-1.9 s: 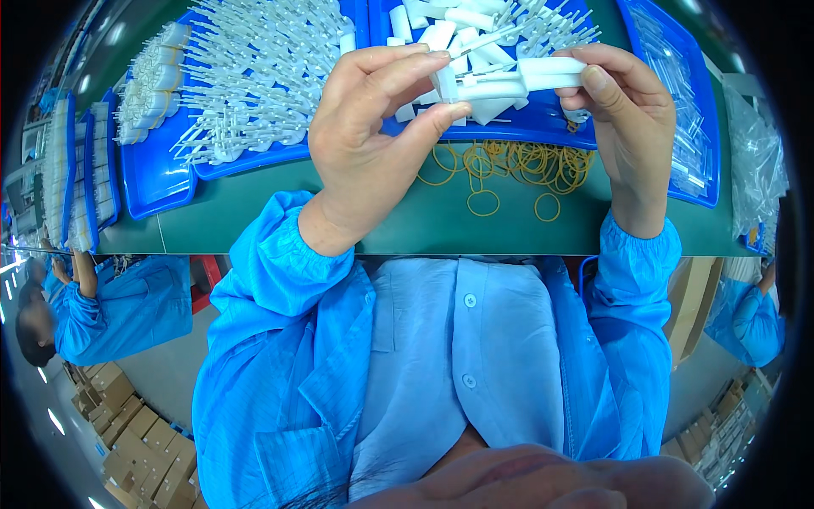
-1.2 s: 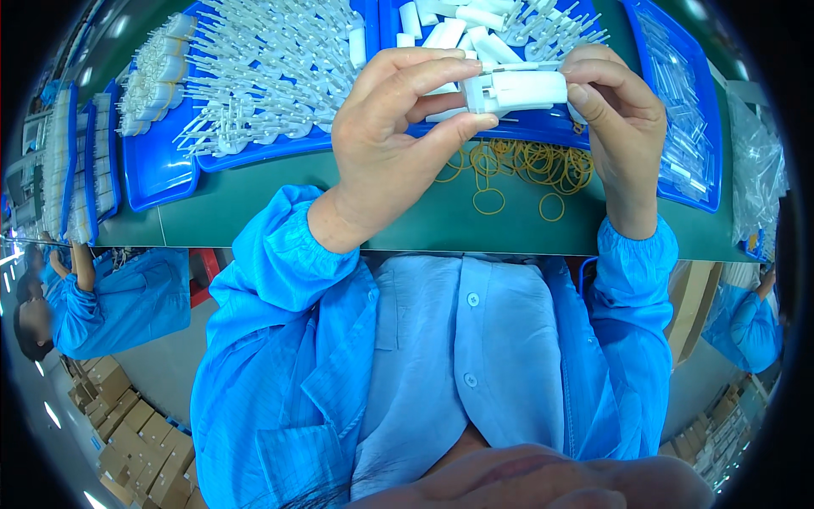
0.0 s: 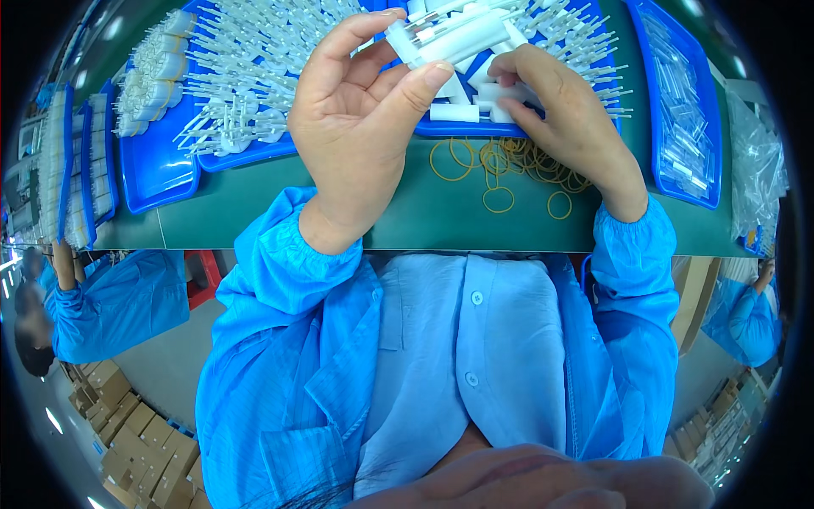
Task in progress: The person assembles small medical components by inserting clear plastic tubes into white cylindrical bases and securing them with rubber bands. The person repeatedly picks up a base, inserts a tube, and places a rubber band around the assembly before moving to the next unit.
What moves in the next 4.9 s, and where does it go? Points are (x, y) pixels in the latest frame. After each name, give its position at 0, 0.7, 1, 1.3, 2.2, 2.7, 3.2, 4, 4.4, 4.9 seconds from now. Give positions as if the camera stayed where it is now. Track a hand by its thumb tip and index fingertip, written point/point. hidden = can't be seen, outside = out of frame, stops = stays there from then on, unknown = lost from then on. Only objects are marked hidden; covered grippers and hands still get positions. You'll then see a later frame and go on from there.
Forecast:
white pronged base assembly: (450, 34) (508, 69) (509, 73) (506, 75) (506, 71) (503, 76) (451, 34) (501, 69) (503, 73) (496, 67)
white plastic sleeve: (501, 94) (584, 59) (575, 70) (572, 70) (551, 74) hidden hidden hidden hidden hidden
left hand: (430, 68)/(394, 12) (484, 113)/(467, 54) (490, 110)/(475, 56) (480, 108)/(469, 56) (479, 106)/(477, 55) (494, 108)/(474, 45) (436, 72)/(397, 16) (485, 106)/(471, 61) (470, 104)/(469, 58) (464, 95)/(470, 55)
right hand: (515, 96)/(504, 73) (604, 68)/(603, 30) (601, 76)/(598, 41) (600, 72)/(599, 48) (592, 83)/(574, 59) (563, 86)/(555, 57) (513, 82)/(493, 62) (591, 60)/(587, 31) (587, 70)/(571, 38) (589, 68)/(576, 40)

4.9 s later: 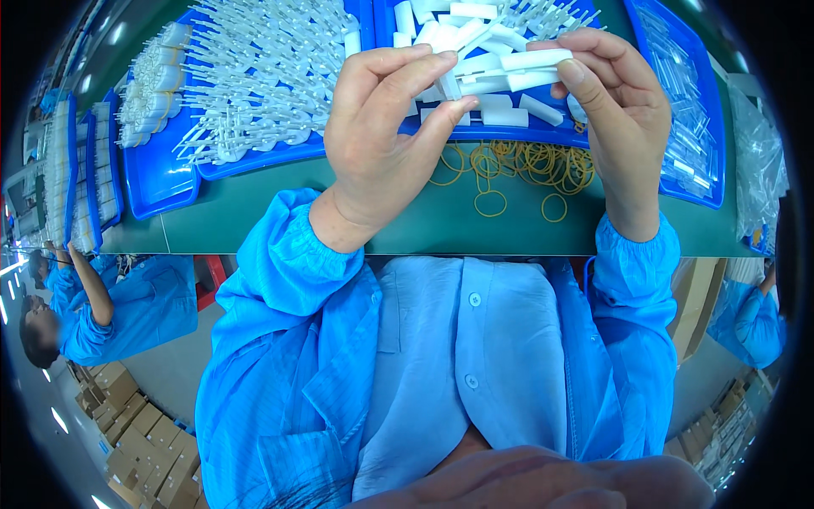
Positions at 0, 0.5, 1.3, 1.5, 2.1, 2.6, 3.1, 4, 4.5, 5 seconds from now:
white pronged base assembly: (480, 70) (487, 70) (403, 23) (412, 31) (475, 60) (473, 62) (468, 58) (467, 58) (470, 58) (483, 64)
white plastic sleeve: (537, 67) (517, 78) hidden hidden hidden hidden hidden hidden hidden hidden
white plastic sleeve: hidden hidden hidden hidden (564, 40) (546, 52) (544, 53) (542, 59) (522, 59) hidden
left hand: (449, 100)/(450, 59) (465, 107)/(462, 65) (384, 66)/(342, 20) (409, 76)/(367, 19) (458, 102)/(440, 50) (452, 99)/(436, 43) (447, 92)/(433, 43) (453, 96)/(438, 44) (460, 101)/(443, 46) (461, 94)/(455, 40)
right hand: (576, 66)/(562, 37) (564, 71)/(539, 48) (513, 48)/(502, 24) (505, 55)/(489, 30) (586, 48)/(579, 15) (578, 60)/(568, 24) (578, 55)/(567, 25) (567, 62)/(563, 30) (569, 62)/(549, 36) (577, 58)/(568, 30)

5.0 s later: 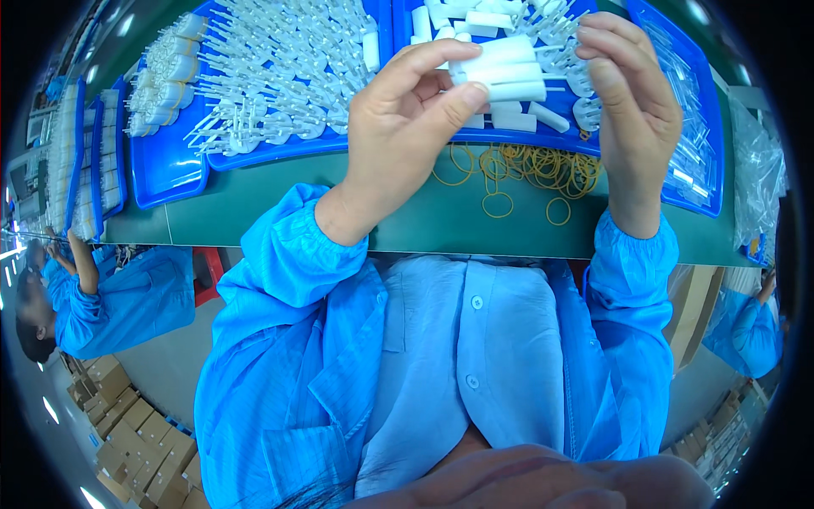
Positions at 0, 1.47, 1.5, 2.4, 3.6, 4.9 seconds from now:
white pronged base assembly: (499, 70) (543, 85) (543, 83) (521, 70) (521, 75) (512, 81)
clear plastic tube: hidden (696, 147) (701, 147) (614, 75) (598, 87) (568, 96)
left hand: (476, 98)/(473, 47) (528, 92)/(521, 50) (526, 94)/(520, 51) (504, 94)/(492, 42) (525, 105)/(515, 58) (522, 105)/(516, 75)
right hand: (586, 69)/(578, 42) (684, 136)/(688, 118) (692, 137)/(694, 117) (646, 82)/(620, 55) (618, 109)/(615, 77) (602, 109)/(590, 77)

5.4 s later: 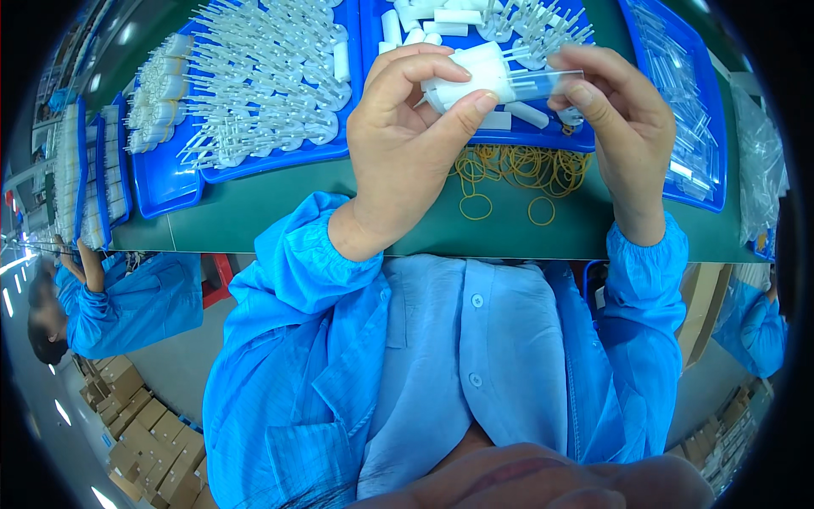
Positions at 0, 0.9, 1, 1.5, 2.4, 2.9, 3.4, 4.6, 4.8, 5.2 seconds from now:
white pronged base assembly: (468, 78) (485, 86) (488, 87) (508, 102) (484, 105) (483, 99) (458, 75) (457, 65) (463, 66) (480, 76)
clear plastic tube: (544, 84) (552, 80) (552, 78) (545, 67) (502, 53) (495, 97) hidden hidden hidden hidden
clear plastic tube: hidden hidden hidden hidden hidden hidden hidden (573, 47) (572, 56) (578, 63)
left hand: (488, 104)/(468, 74) (494, 112)/(469, 87) (495, 111)/(471, 89) (498, 117)/(484, 110) (464, 104)/(469, 110) (456, 97)/(478, 84) (452, 95)/(432, 65) (466, 99)/(435, 57) (472, 102)/(447, 53) (482, 114)/(468, 61)
right hand: (574, 87)/(563, 54) (590, 81)/(586, 55) (591, 79)/(586, 54) (580, 59)/(579, 44) (487, 119)/(516, 29) (488, 125)/(507, 58) (649, 62)/(672, 41) (609, 54)/(581, 22) (609, 65)/(589, 31) (605, 71)/(588, 42)

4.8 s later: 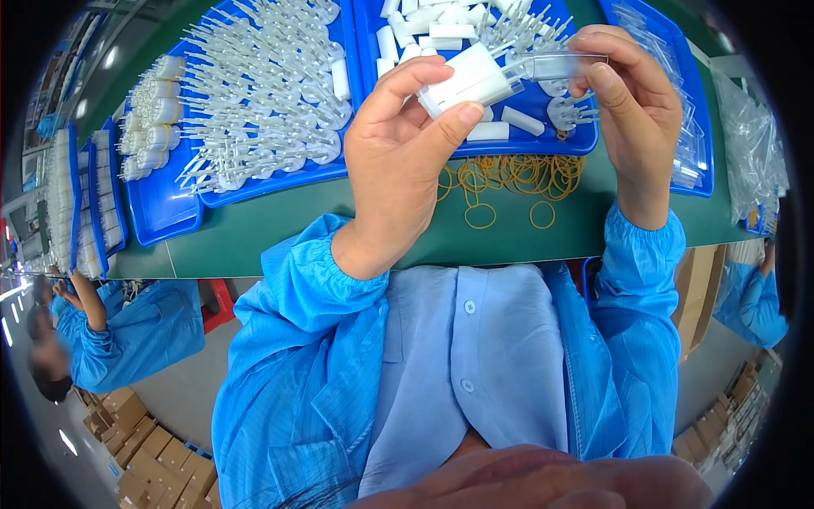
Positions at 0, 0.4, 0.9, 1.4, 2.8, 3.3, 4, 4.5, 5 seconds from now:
white pronged base assembly: (466, 81) (482, 91) (484, 95) (473, 104) (494, 116) (495, 110) (454, 96) (474, 92) (482, 89)
clear plastic tube: (566, 66) (572, 72) (554, 81) (532, 100) (507, 67) (502, 92) hidden hidden hidden
left hand: (476, 116)/(449, 69) (485, 127)/(469, 76) (490, 125)/(477, 79) (488, 121)/(476, 97) (487, 118)/(480, 118) (463, 118)/(486, 104) (459, 114)/(433, 94) (477, 116)/(447, 88) (480, 121)/(455, 91)
right hand: (601, 72)/(581, 41) (598, 79)/(581, 52) (584, 90)/(564, 63) (572, 102)/(548, 79) (486, 140)/(525, 32) (492, 133)/(519, 58) (599, 54)/(617, 27) (654, 76)/(658, 72) (626, 72)/(589, 53)

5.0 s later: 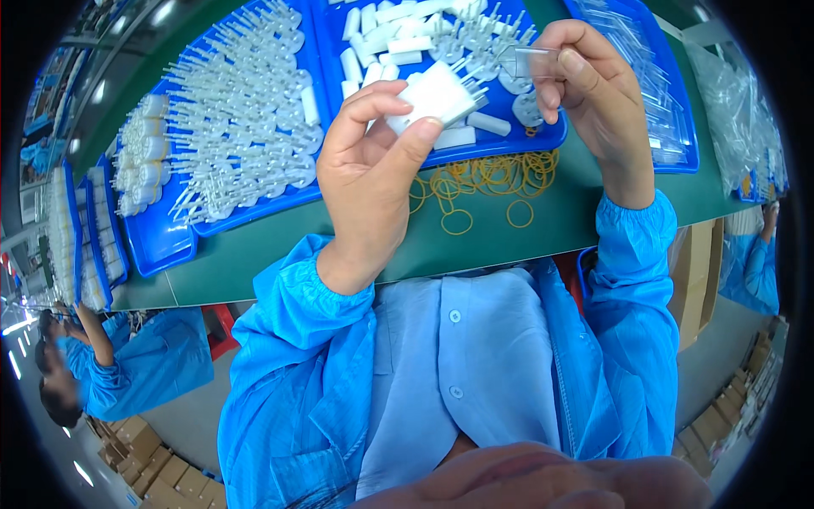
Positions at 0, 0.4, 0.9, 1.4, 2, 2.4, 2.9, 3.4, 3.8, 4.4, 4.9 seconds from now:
white pronged base assembly: (432, 99) (435, 103) (446, 106) (450, 108) (457, 112) (443, 115) (441, 117) (444, 117) (449, 122) (474, 135) (522, 196)
clear plastic tube: (539, 64) (544, 65) (559, 66) (541, 84) (531, 93) (512, 103) (517, 104) (518, 104) (505, 101) (512, 98) (548, 153)
left hand: (434, 130)/(406, 105) (436, 136)/(410, 103) (440, 139)/(411, 98) (446, 137)/(421, 96) (465, 147)/(449, 95) (463, 143)/(452, 115) (462, 146)/(455, 128) (464, 150)/(459, 128) (467, 144)/(454, 123) (481, 156)/(457, 132) (514, 197)/(505, 189)
right hand: (577, 55)/(539, 44) (571, 63)/(539, 38) (594, 57)/(540, 40) (570, 84)/(546, 55) (556, 95)/(535, 71) (536, 108)/(521, 78) (545, 112)/(526, 85) (547, 110)/(524, 83) (541, 93)/(508, 74) (537, 85)/(517, 61) (504, 213)/(568, 126)

